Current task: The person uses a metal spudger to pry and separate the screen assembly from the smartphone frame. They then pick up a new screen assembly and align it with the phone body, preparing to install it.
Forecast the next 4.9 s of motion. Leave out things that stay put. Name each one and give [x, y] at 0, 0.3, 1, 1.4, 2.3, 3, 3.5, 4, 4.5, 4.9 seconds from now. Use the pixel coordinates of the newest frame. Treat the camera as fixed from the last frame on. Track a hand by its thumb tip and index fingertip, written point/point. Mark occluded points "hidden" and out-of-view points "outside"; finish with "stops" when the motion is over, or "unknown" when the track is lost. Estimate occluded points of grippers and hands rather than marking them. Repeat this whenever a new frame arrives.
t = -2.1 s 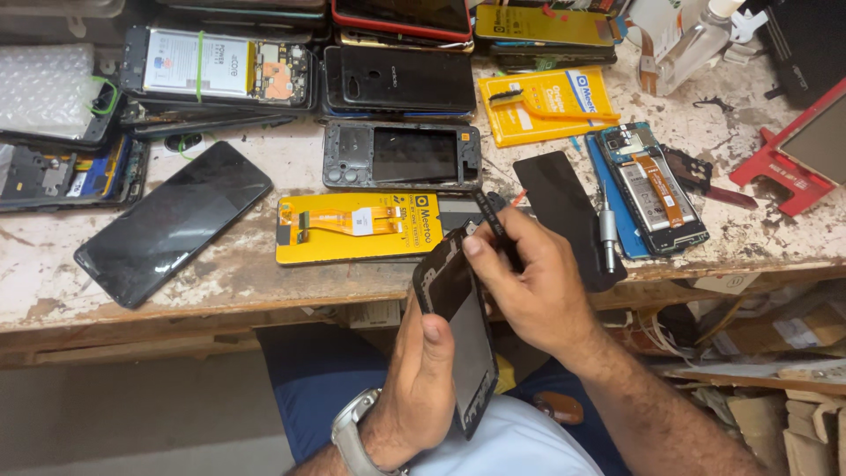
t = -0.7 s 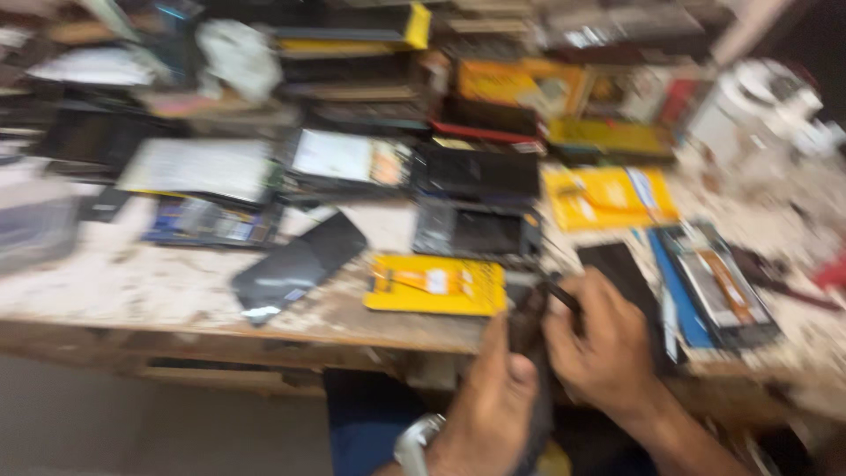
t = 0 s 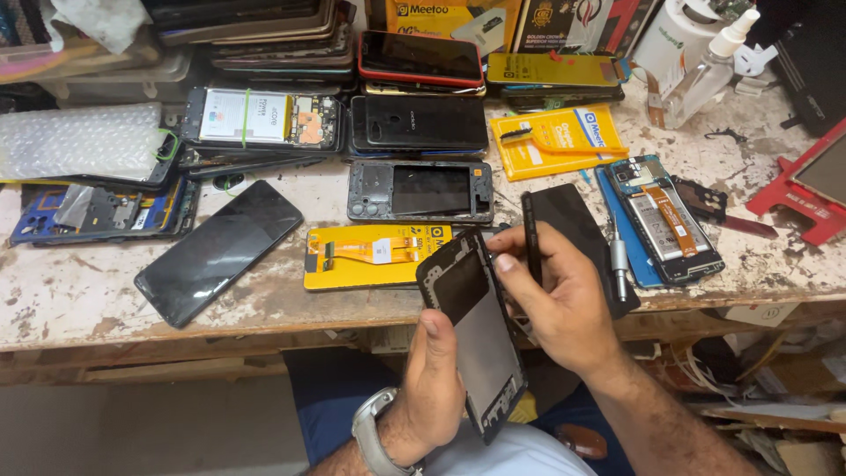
black phone frame with silver plate: [473, 331] [472, 332] [476, 348] [470, 355] [478, 347] stops
black metal tweezers: [531, 241] [527, 246] [507, 233] [516, 260] [542, 330] [532, 340] [538, 334] [538, 343] [540, 330] [530, 328]
left hand: [430, 308]/[486, 294] [429, 322]/[474, 279] [430, 329]/[505, 332] [399, 303]/[501, 299] [425, 309]/[486, 291] [431, 315]/[489, 292] [435, 317]/[485, 296] [432, 318]/[485, 303] [420, 306]/[475, 286] [429, 307]/[480, 289]
right hand: [502, 264]/[495, 250] [496, 267]/[496, 242] [489, 249]/[493, 254] [576, 218]/[532, 232] [509, 300]/[505, 288] [497, 309]/[499, 291] [503, 301]/[510, 293] [502, 307]/[508, 296] [499, 298]/[505, 286] [495, 297]/[500, 286]

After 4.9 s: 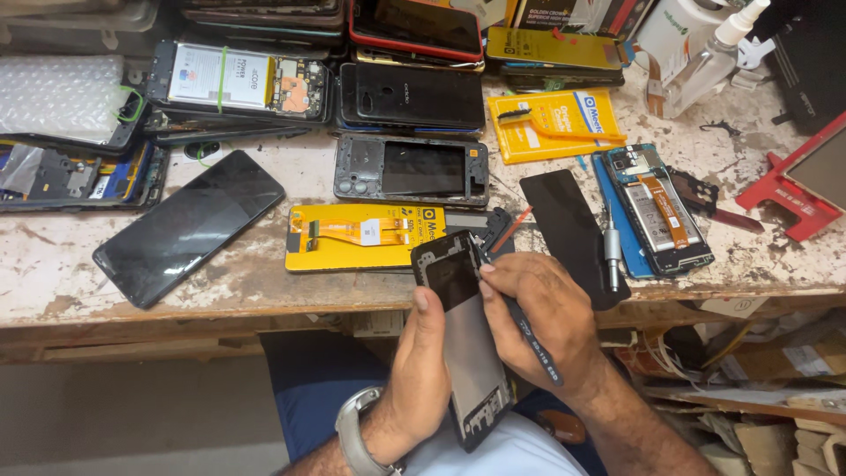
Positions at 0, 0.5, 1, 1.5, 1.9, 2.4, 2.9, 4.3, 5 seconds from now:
black phone frame with silver plate: [467, 340] [463, 343] [461, 352] [463, 354] [467, 358] [466, 360] stops
black metal tweezers: [521, 317] [563, 278] [585, 274] [581, 294] [570, 299] [564, 303] stops
left hand: [419, 294]/[470, 276] [404, 289]/[482, 306] [383, 274]/[500, 295] [386, 277]/[506, 307] [395, 284]/[507, 312] [396, 289]/[505, 308] [400, 290]/[504, 310] [399, 292]/[505, 319] [395, 289]/[498, 313]
right hand: [486, 285]/[493, 275] [530, 251]/[519, 235] [560, 261]/[559, 232] [542, 277]/[545, 250] [522, 286]/[528, 273] [514, 290]/[521, 276] [521, 286]/[528, 276] stops

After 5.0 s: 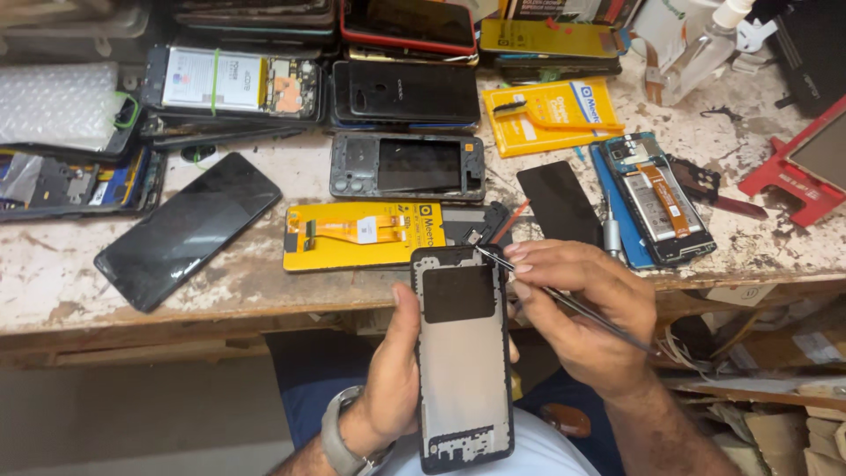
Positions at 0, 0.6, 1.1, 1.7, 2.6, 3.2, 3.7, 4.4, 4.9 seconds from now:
black phone frame with silver plate: [463, 358] [472, 363] [475, 362] [476, 362] [451, 307] [451, 306] [447, 309] stops
black metal tweezers: [566, 299] [528, 259] [518, 261] [549, 264] [585, 350] [553, 361] [539, 363] [528, 340] [513, 323]
left hand: [395, 286]/[498, 308] [415, 294]/[508, 321] [429, 289]/[509, 334] [429, 290]/[510, 328] [387, 270]/[473, 253] [390, 276]/[470, 253] [389, 280]/[459, 255] [397, 284]/[453, 254] [397, 286]/[441, 253]
right hand: [522, 285]/[532, 274] [492, 263]/[496, 248] [501, 269]/[501, 263] [529, 265]/[538, 266] [542, 321]/[553, 292] [510, 330]/[517, 315] [500, 326]/[507, 315] [494, 310]/[500, 302] [483, 293]/[489, 285]

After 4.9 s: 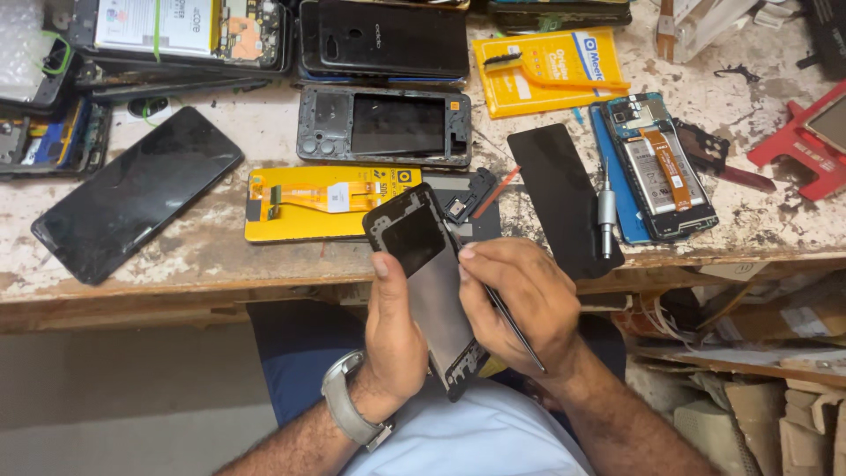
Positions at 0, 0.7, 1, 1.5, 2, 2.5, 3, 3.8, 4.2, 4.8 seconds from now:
black phone frame with silver plate: [430, 290] [436, 293] [433, 295] [438, 295] [439, 298] [436, 299] [440, 299] [448, 296] [444, 295] [440, 299]
black metal tweezers: [497, 303] [504, 322] [481, 273] [510, 260] [517, 255] [509, 222] [461, 190] [495, 218] [518, 229] [503, 214]
left hand: [377, 261]/[426, 225] [385, 265]/[435, 238] [378, 266]/[430, 233] [379, 258]/[438, 238] [375, 262]/[435, 235] [376, 261]/[457, 261] [384, 257]/[462, 263] [398, 254]/[471, 265] [397, 254]/[462, 252] [394, 264]/[446, 243]
right hand: [468, 270]/[473, 263] [474, 287]/[474, 272] [458, 248]/[459, 232] [467, 224]/[471, 215] [476, 225]/[481, 218] [464, 199]/[462, 180] [462, 228]/[450, 200] [477, 202]/[480, 203] [489, 215]/[503, 214] [454, 196]/[477, 192]

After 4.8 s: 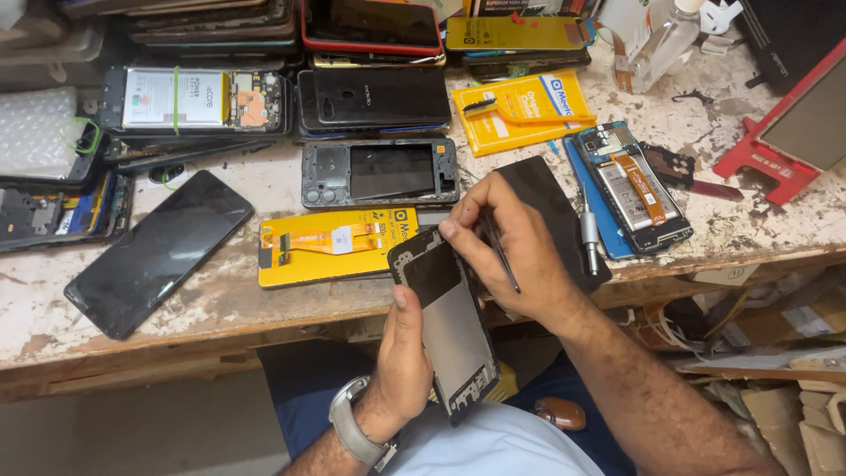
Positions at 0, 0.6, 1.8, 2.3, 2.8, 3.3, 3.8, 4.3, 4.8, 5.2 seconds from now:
black metal tweezers: [494, 238] [491, 271] [490, 241] [487, 242] [508, 265] [538, 349] [536, 364] [537, 372] [518, 346] [522, 349]
left hand: [398, 293]/[445, 270] [421, 298]/[453, 265] [407, 289]/[450, 283] [407, 285]/[452, 282] [392, 292]/[441, 266] [389, 284]/[441, 258] [391, 286]/[440, 256] [392, 289]/[442, 264] [395, 289]/[437, 252] [394, 291]/[440, 268]
right hand: [448, 225]/[469, 220] [471, 250]/[470, 233] [457, 230]/[475, 214] [454, 226]/[473, 215] [483, 233]/[487, 216] [506, 329]/[514, 301] [499, 333]/[498, 314] [501, 337]/[500, 322] [486, 314]/[485, 300] [489, 316]/[486, 304]

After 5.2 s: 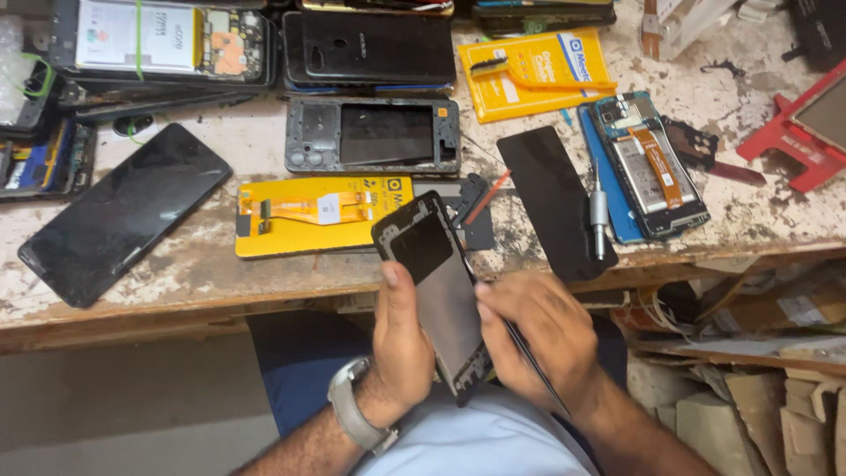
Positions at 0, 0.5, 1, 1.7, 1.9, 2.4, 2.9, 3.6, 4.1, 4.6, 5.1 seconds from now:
black phone frame with silver plate: [436, 295] [439, 298] [442, 299] [434, 299] [437, 281] [406, 233] [399, 229] [376, 229] [381, 219] [393, 216] [378, 206]
black metal tweezers: [517, 337] [508, 321] [503, 300] [519, 333] [547, 356] [570, 361] [568, 369] [515, 372] [536, 375] [529, 353] [528, 352]
left hand: [386, 269]/[436, 246] [394, 274]/[447, 250] [395, 272]/[447, 261] [381, 270]/[424, 240] [413, 280]/[397, 229] [332, 198]/[440, 185] [316, 211]/[429, 187] [287, 205]/[403, 178] [281, 176]/[404, 157] [303, 168]/[417, 157] [290, 165]/[399, 148]
right hand: [484, 301]/[482, 289] [479, 281]/[480, 271] [475, 262]/[477, 250] [481, 291]/[483, 279] [511, 324]/[511, 315] [522, 334]/[524, 324] [517, 333]/[518, 323] [485, 331]/[483, 317] [496, 331]/[498, 314] [491, 313]/[490, 293] [488, 311]/[486, 290]

